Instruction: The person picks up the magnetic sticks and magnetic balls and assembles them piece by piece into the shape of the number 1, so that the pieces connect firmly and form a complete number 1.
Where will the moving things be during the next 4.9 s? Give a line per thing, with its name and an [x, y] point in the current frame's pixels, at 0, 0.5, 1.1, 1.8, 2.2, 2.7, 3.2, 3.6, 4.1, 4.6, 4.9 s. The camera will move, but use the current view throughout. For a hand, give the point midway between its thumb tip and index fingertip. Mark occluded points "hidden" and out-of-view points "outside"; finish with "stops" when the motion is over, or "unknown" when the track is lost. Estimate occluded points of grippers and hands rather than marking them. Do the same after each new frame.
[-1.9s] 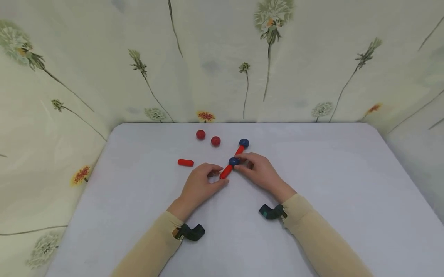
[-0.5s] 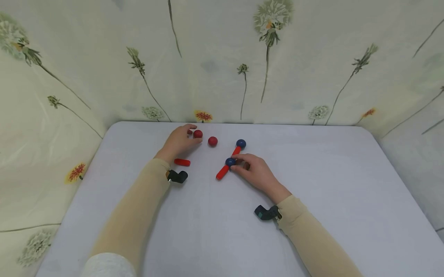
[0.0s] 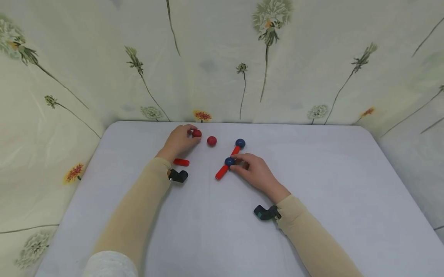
red magnetic ball: [197, 135] [195, 134] [188, 138] [192, 158] [197, 170] [203, 177] [207, 182] [207, 182] [210, 181] stops
left hand: [208, 134] [206, 135] [200, 139] [203, 157] [209, 169] [214, 177] [217, 181] [218, 181] [219, 180] [222, 180] [223, 180]

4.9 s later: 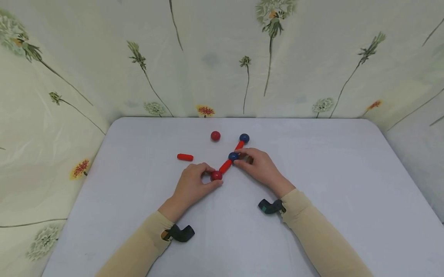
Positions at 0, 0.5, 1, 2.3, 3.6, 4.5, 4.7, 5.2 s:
left hand: [227, 175] [227, 176] [228, 177] [228, 178] [194, 156] stops

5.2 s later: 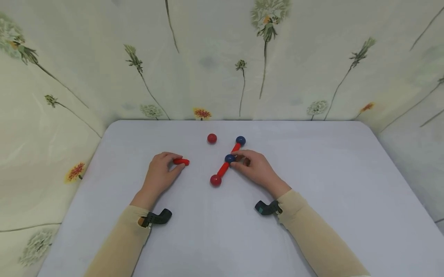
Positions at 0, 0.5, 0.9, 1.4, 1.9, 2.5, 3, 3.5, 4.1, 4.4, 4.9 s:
red magnetic stick: [181, 162] [181, 162] [180, 162] [179, 162] [186, 165] [191, 176] [195, 179] [199, 184] [201, 185] [202, 185] [205, 186]
left hand: [193, 160] [193, 161] [192, 161] [192, 160] [199, 164] [205, 174] [207, 177] [211, 181] [213, 183] [215, 183] [217, 184]

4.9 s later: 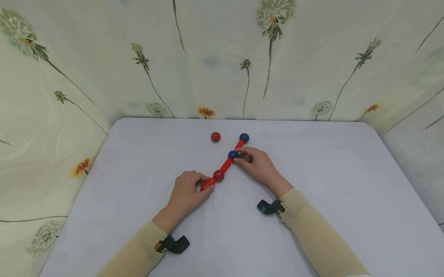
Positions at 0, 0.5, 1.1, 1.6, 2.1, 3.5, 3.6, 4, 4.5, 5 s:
left hand: [220, 181] [219, 182] [219, 182] [218, 182] [219, 181] [210, 164] [208, 159] [212, 145] [220, 138] [226, 137]

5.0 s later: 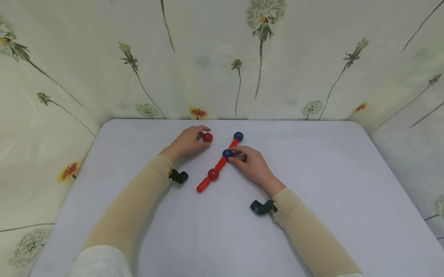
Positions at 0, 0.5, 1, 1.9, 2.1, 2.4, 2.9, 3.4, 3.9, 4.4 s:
red magnetic ball: [208, 138] [207, 138] [202, 138] [184, 147] [182, 154] [179, 164] [183, 180] [186, 183] [187, 186] [189, 190]
left hand: [219, 138] [218, 138] [214, 140] [197, 148] [195, 153] [192, 163] [196, 178] [199, 181] [200, 185] [201, 190]

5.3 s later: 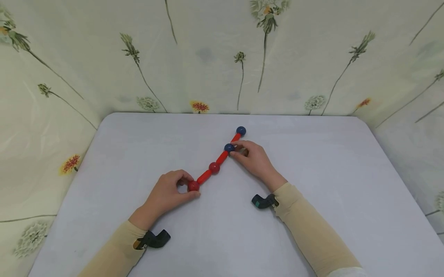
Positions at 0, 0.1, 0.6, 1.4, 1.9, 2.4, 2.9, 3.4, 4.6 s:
chain of blue magnetic balls and red sticks: [230, 148] [229, 148] [230, 148] [229, 148] [229, 148] [229, 148] [223, 148] [216, 152] [217, 153]
red magnetic ball: [214, 168] [214, 168] [214, 168] [215, 168] [216, 169] [217, 170] [218, 173] [219, 178] [220, 178]
red magnetic stick: [204, 177] [204, 177] [204, 177] [205, 178] [207, 179] [209, 180] [215, 187] [219, 192] [220, 192]
red magnetic ball: [194, 186] [193, 186] [194, 187] [195, 188] [198, 191] [200, 193] [211, 201] [220, 208] [220, 209]
left hand: [205, 186] [206, 186] [206, 187] [207, 189] [209, 190] [212, 192] [219, 200] [229, 207] [228, 208]
right hand: [239, 149] [239, 149] [239, 148] [239, 149] [239, 149] [239, 148] [233, 148] [227, 152] [232, 177]

